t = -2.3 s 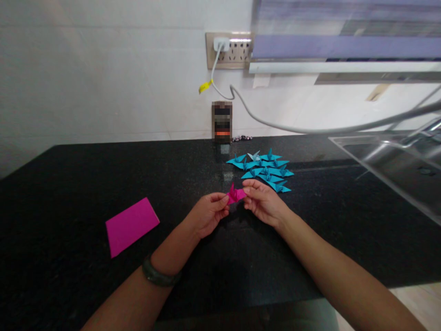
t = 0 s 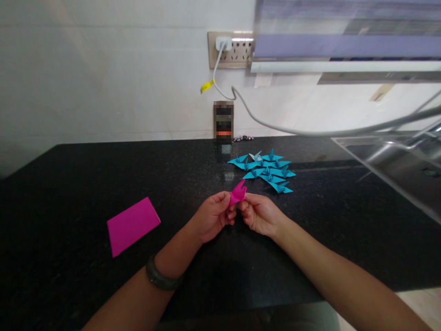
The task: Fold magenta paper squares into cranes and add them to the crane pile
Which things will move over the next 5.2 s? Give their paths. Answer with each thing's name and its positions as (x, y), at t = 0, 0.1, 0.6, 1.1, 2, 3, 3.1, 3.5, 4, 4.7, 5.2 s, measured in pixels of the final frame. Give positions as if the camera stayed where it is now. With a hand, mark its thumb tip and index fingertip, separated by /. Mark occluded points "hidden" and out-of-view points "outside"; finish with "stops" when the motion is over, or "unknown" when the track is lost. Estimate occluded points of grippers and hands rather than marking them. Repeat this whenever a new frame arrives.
magenta paper crane: (238, 193) (238, 194) (238, 193) (233, 203) (233, 203) (236, 200) (236, 199) (235, 197) (236, 197) (237, 195) (245, 191)
left hand: (232, 196)/(232, 205) (234, 197)/(232, 206) (235, 198)/(233, 205) (235, 203)/(234, 203) (235, 202)/(231, 201) (233, 197)/(229, 197) (233, 196)/(230, 197) (231, 196)/(229, 197) (230, 195)/(227, 199) (227, 198)/(228, 197) (231, 201)/(232, 199)
right hand: (241, 195)/(239, 200) (241, 196)/(238, 200) (243, 193)/(241, 196) (235, 202)/(238, 203) (237, 208)/(237, 207) (243, 199)/(244, 201) (242, 199)/(244, 200) (241, 195)/(242, 196) (244, 195)/(245, 197) (275, 168)/(278, 174) (258, 184)/(261, 195)

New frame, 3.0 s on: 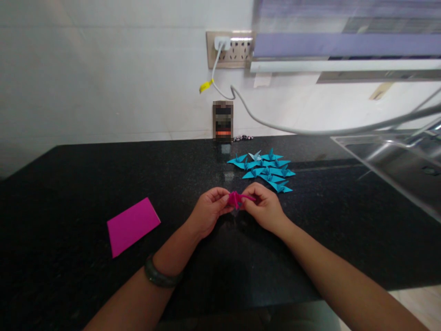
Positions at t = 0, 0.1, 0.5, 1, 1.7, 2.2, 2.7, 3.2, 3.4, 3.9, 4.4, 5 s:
magenta paper crane: (236, 200) (236, 199) (235, 197) (236, 197) (236, 194) (244, 190) (259, 182) stops
magenta paper sheet: (133, 226) (133, 226) (133, 226) (133, 226) (133, 226) (133, 226) (133, 226) (133, 226) (133, 226) (136, 224) (127, 224) (139, 206)
left hand: (232, 196)/(229, 197) (233, 196)/(229, 197) (231, 195)/(229, 196) (230, 195)/(227, 199) (227, 197)/(228, 197) (230, 200)/(232, 198) (166, 245)/(168, 239) (148, 242)/(132, 211) (152, 233)/(138, 211) (145, 238)/(139, 213) (136, 237)/(143, 230) (142, 205)/(144, 208)
right hand: (243, 199)/(244, 201) (242, 198)/(244, 200) (241, 195)/(242, 195) (244, 195)/(244, 197) (275, 167)/(278, 173) (257, 184)/(261, 195) (271, 178)/(270, 185) (241, 188)/(240, 189) (229, 210)/(229, 210) (230, 207)/(228, 208) stops

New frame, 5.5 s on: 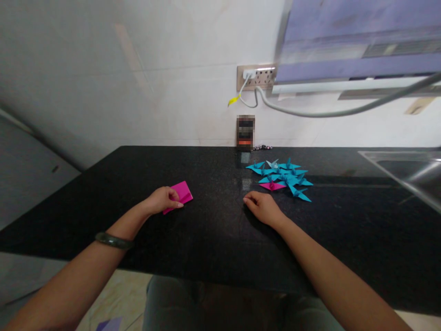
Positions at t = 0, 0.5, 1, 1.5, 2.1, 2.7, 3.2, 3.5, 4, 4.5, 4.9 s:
magenta paper sheet: (179, 195) (179, 195) (179, 196) (232, 169) (241, 187) (244, 190) (249, 187) (249, 188) (247, 187) (245, 198) (247, 200)
left hand: (183, 206)/(176, 204) (184, 208)/(175, 204) (181, 203)/(176, 204) (228, 185)/(230, 187) (233, 174)/(247, 181) (237, 181)/(252, 191) (248, 195)/(251, 185) (248, 193)/(245, 190) (246, 192)/(241, 183) (248, 200)/(248, 199) (254, 206)/(255, 208)
right hand: (246, 200)/(245, 202) (246, 199)/(245, 203) (246, 200)/(245, 203) (258, 180)/(247, 190) (248, 200)/(239, 190) (251, 197)/(253, 201) (255, 191)/(261, 182) (255, 193)/(260, 196) (254, 191)/(258, 193) (252, 197)/(256, 199) (252, 193)/(255, 197)

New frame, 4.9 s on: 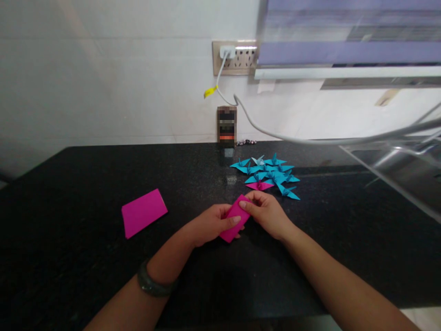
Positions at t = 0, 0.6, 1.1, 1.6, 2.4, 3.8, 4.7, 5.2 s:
left hand: (244, 219)/(245, 218) (245, 215)/(245, 219) (244, 212)/(244, 219) (242, 204)/(244, 211) (239, 209)/(233, 211) (231, 211)/(235, 215) (229, 204)/(229, 209) (232, 208)/(233, 215)
right hand: (240, 202)/(244, 205) (241, 200)/(244, 204) (241, 199)/(244, 205) (236, 204)/(242, 206) (237, 211)/(234, 206) (240, 212)/(239, 215) (246, 208)/(244, 211) (240, 213)/(237, 211)

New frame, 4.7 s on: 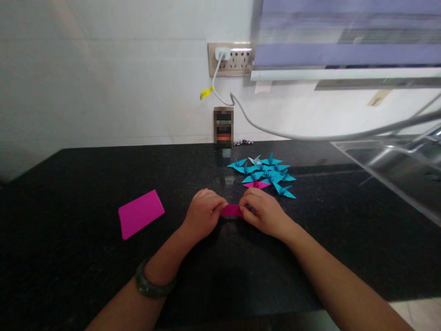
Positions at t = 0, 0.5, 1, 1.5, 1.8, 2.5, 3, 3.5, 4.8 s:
left hand: (226, 204)/(226, 209) (230, 208)/(231, 215) (228, 199)/(229, 198) (226, 198)/(224, 204) (226, 196)/(228, 196) (233, 207)/(233, 204) (235, 202)/(236, 202) (235, 201)/(236, 204) (236, 210)/(234, 215)
right hand: (243, 208)/(241, 211) (237, 213)/(235, 211) (241, 205)/(241, 213) (240, 203)/(239, 198) (239, 199)/(239, 205) (236, 208)/(236, 214) (235, 204)/(241, 209) (236, 201)/(239, 201) (237, 207)/(237, 212)

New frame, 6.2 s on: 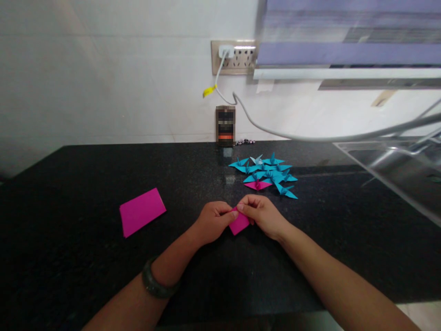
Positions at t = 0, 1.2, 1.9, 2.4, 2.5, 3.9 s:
magenta paper sheet: (238, 221) (228, 202) (233, 209) (239, 208) (240, 208) (238, 214)
left hand: (237, 213)/(232, 225) (225, 196)/(226, 206) (229, 196)/(230, 209) (230, 197)/(236, 205) (230, 198)/(237, 206) (238, 213)/(241, 210)
right hand: (237, 207)/(242, 212) (240, 199)/(241, 207) (238, 201)/(242, 212) (241, 198)/(244, 210) (241, 198)/(244, 209) (241, 201)/(240, 201)

